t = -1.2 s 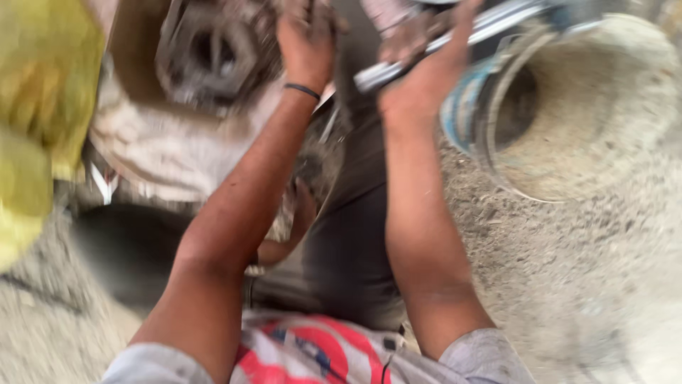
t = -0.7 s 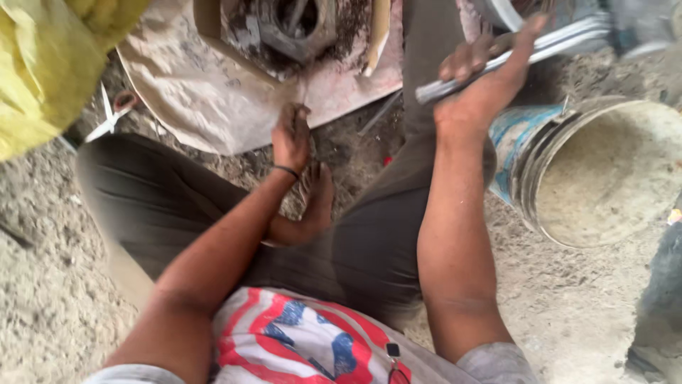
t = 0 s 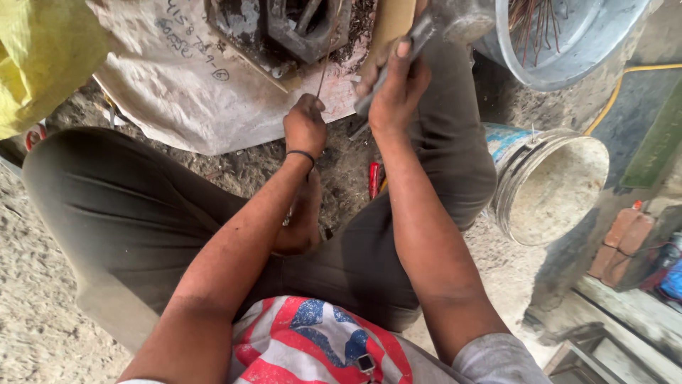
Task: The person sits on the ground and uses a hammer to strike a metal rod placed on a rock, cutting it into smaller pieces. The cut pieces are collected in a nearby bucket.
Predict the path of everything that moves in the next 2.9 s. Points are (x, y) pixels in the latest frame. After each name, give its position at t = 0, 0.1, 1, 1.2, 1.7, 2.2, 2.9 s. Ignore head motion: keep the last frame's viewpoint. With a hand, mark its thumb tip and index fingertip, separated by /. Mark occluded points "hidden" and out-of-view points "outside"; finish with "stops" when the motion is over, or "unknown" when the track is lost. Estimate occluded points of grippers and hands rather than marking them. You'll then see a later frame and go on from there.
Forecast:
metal-handled hammer: (424, 34) (392, 36) (382, 19) (421, 42) (430, 29) (403, 24) (384, 27)
right hand: (403, 48)/(382, 65) (377, 42)/(363, 62) (375, 23)/(362, 52) (389, 33)/(372, 39) (395, 28)/(372, 47) (390, 25)/(372, 49) (374, 28)/(358, 50)

